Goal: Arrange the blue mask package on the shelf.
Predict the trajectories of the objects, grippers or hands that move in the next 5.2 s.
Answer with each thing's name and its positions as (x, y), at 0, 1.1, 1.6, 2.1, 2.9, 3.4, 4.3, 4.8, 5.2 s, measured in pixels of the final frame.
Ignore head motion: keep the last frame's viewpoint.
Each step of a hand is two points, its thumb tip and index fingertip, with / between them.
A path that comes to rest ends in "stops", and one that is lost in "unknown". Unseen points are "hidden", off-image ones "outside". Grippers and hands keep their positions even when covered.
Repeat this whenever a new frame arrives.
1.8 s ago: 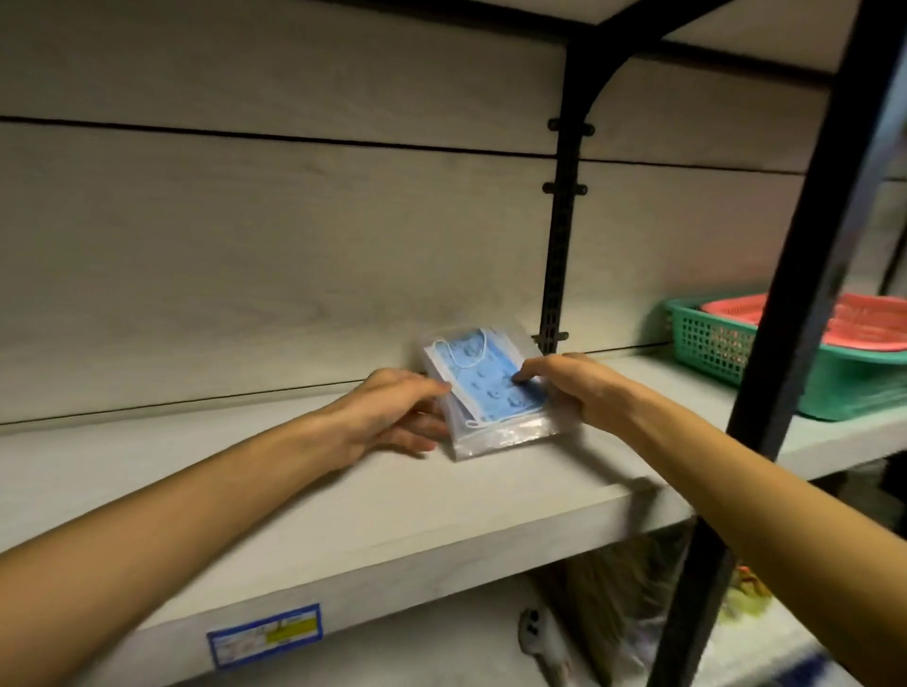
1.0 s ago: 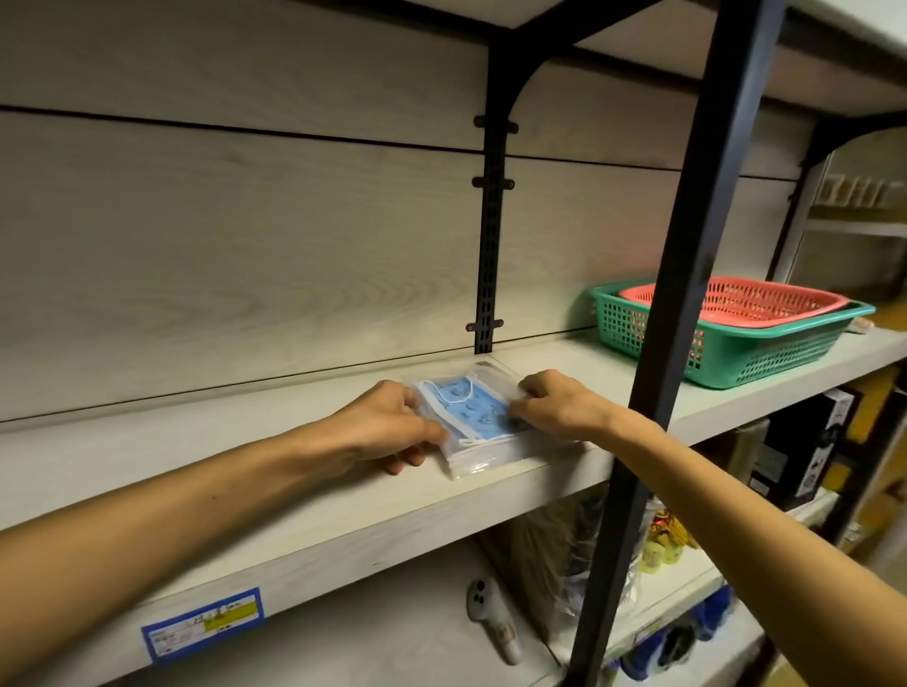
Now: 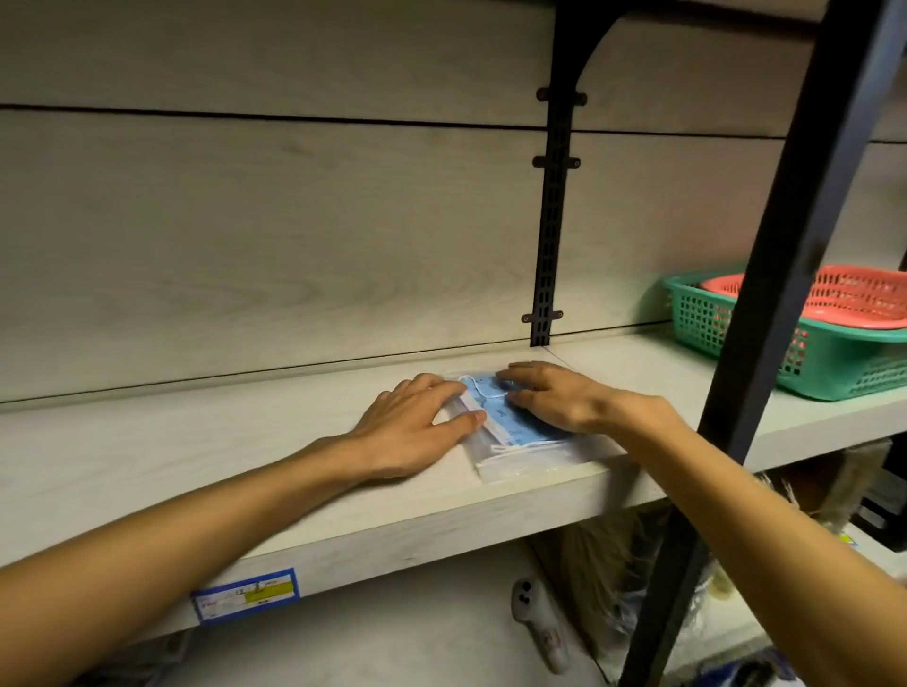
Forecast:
blue mask packs with small print: (510, 421) hidden hidden hidden hidden hidden hidden hidden (481, 409)
left hand: (479, 412)/(467, 381) outside unknown
right hand: (508, 387)/(496, 371) outside unknown

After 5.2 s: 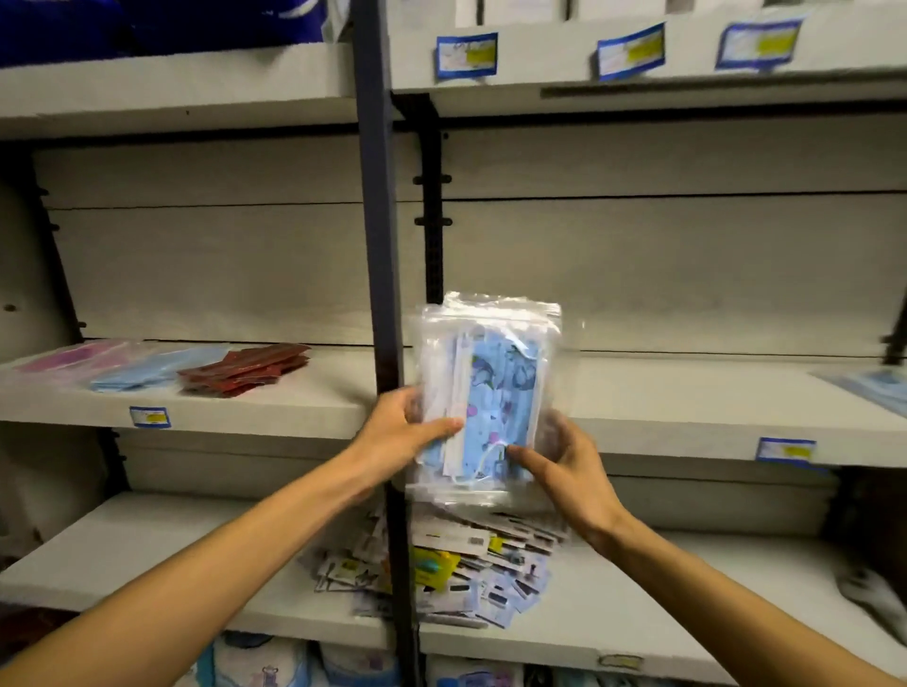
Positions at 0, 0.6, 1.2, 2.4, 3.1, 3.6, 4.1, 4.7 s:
bundle of blue cartoon-print mask packs: (486, 401) (634, 383) (659, 350) (644, 361) (654, 355) (651, 359) stops
left hand: (460, 424)/(454, 398) (605, 365)/(609, 375) (639, 334)/(637, 337) (628, 349)/(619, 345) (644, 349)/(636, 338) (636, 341)/(627, 340) (628, 334)/(622, 332) (627, 346)/(623, 340)
right hand: (510, 449)/(515, 415) (674, 405)/(678, 390) (706, 361)/(706, 349) (727, 338)/(714, 328) (699, 327)/(693, 332) (723, 323)/(718, 331) (715, 331)/(706, 334) (723, 335)/(711, 323)

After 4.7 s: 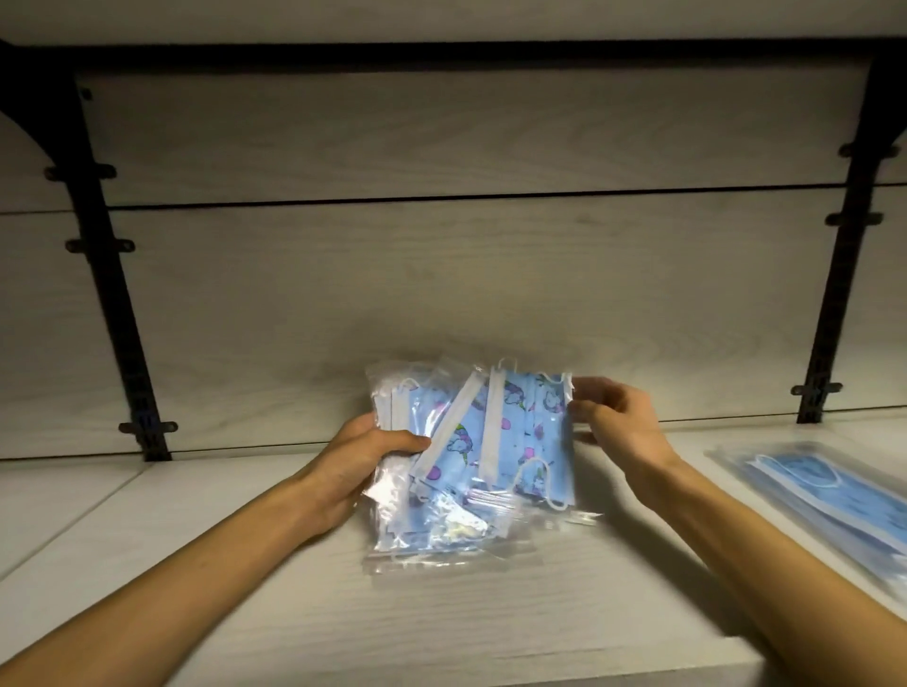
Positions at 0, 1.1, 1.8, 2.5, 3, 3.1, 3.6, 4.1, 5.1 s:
bundle of blue cartoon-print mask packs: (472, 456) (469, 522) (475, 465) (476, 487) (481, 507) (481, 509) (475, 498) (429, 461) (450, 465)
left hand: (426, 446)/(429, 430) (425, 451)/(440, 484) (395, 413)/(419, 438) (436, 449)/(435, 444) (450, 449)/(446, 455) (447, 448)/(444, 458) (440, 445)/(438, 448) (421, 418)/(407, 421) (420, 425)/(420, 416)
right hand: (579, 409)/(560, 392) (515, 442)/(512, 418) (587, 412)/(580, 412) (560, 421)/(552, 426) (529, 456)/(536, 462) (529, 454)/(539, 458) (532, 439)/(545, 441) (598, 444)/(621, 424) (535, 419)/(518, 399)

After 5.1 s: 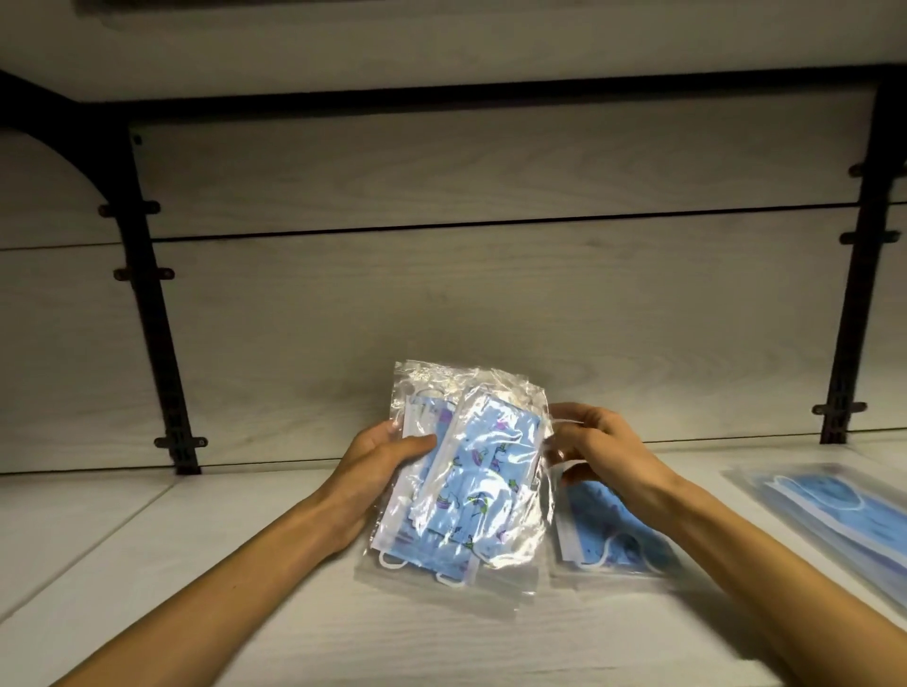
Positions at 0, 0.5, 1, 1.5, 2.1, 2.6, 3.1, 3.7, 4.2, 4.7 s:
bundle of blue cartoon-print mask packs: (465, 482) (471, 485) (472, 479) (480, 476) (478, 483) (484, 464) (489, 455) (448, 469) (472, 435) (503, 444)
left hand: (435, 442)/(436, 434) (428, 435)/(430, 435) (435, 440)/(426, 428) (422, 429)/(418, 428) (437, 445)/(426, 427) (431, 426)/(425, 426) (423, 417)/(427, 423) (415, 416)/(419, 421) (448, 381)/(448, 382) (471, 411)/(475, 406)
right hand: (548, 437)/(531, 418) (536, 443)/(535, 426) (536, 432)/(530, 439) (546, 428)/(539, 430) (535, 448)/(533, 446) (549, 430)/(538, 414) (572, 409)/(563, 398) (625, 428)/(614, 433) (529, 372)/(516, 399) (542, 410)/(546, 421)

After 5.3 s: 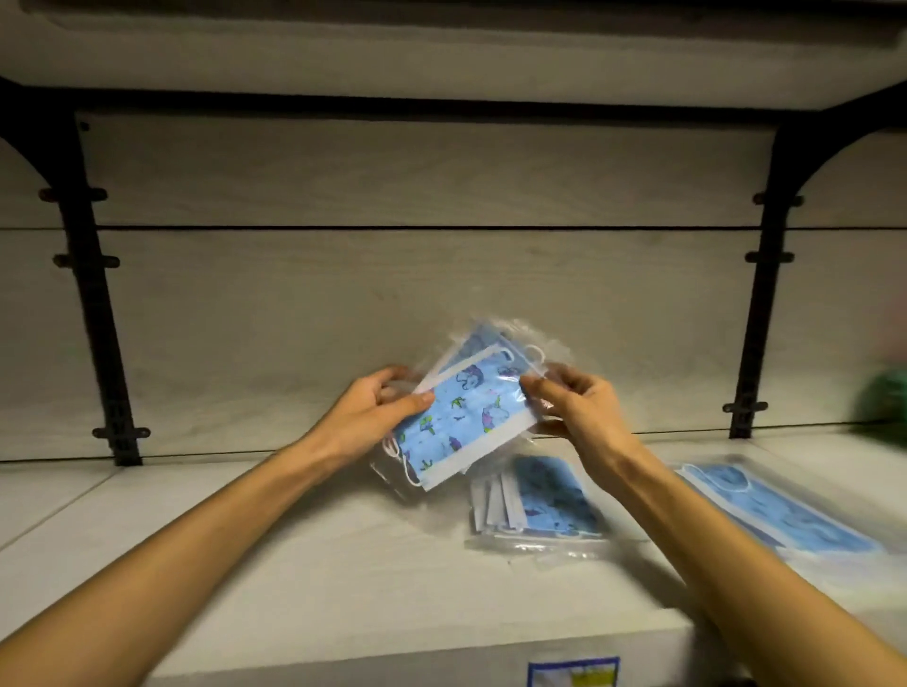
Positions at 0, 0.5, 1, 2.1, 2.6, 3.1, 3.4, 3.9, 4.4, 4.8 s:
bundle of blue cartoon-print mask packs: (465, 411) (516, 406) (544, 507) (499, 502) (490, 430) (471, 416) (422, 390) (483, 402) (483, 450) (487, 449)
left hand: (430, 394)/(424, 378) (472, 427)/(480, 422) (509, 449)/(510, 422) (457, 492)/(456, 468) (448, 423)/(438, 397) (451, 417)/(442, 390) (404, 386)/(411, 376) (410, 402)/(421, 396) (437, 439)/(435, 412) (435, 437)/(429, 415)
right hand: (522, 382)/(522, 382) (589, 420)/(576, 430) (601, 433)/(615, 456) (527, 471)/(553, 481) (520, 415)/(535, 384) (493, 425)/(505, 386) (485, 427)/(524, 403) (521, 429)/(538, 433) (531, 456)/(536, 424) (542, 449)/(548, 420)

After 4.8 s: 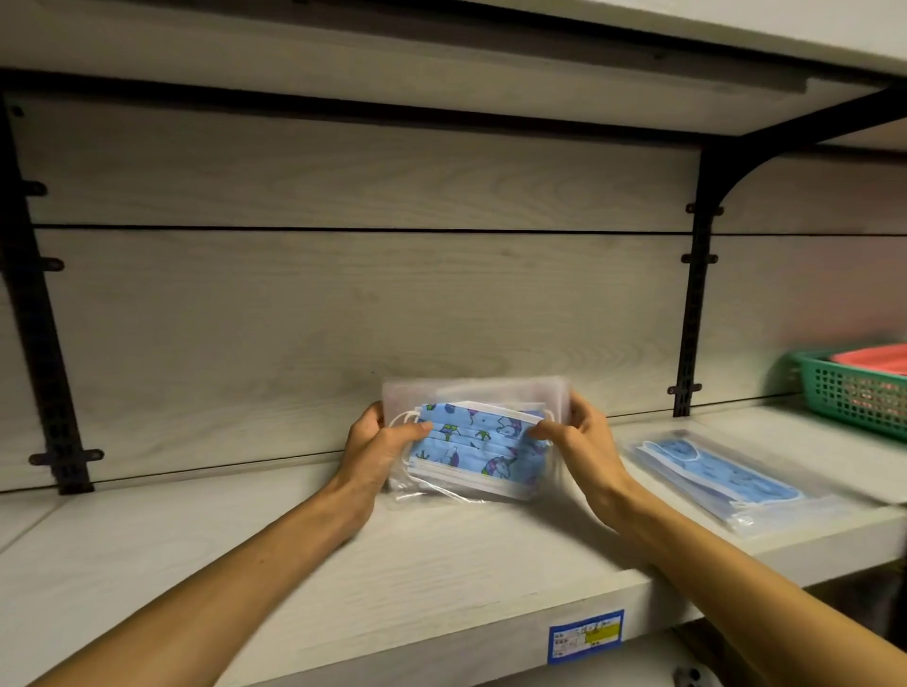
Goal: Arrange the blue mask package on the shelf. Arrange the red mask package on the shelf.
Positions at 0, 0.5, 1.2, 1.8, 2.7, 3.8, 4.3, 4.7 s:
bundle of blue cartoon-print mask packs: (476, 441) (477, 433) (528, 400) (592, 484) (591, 499) (587, 502) (587, 502) hidden
left hand: (428, 432)/(419, 412) (432, 429)/(424, 409) (463, 387)/(411, 390) (532, 472)/(528, 476) (539, 490)/(512, 474) (519, 459)/(484, 423) (195, 577)/(177, 514) outside
right hand: (530, 436)/(531, 409) (534, 413)/(550, 383) (553, 392)/(561, 400) (605, 461)/(615, 464) (604, 465)/(621, 477) (566, 439)/(549, 410) (259, 534)/(281, 465) outside

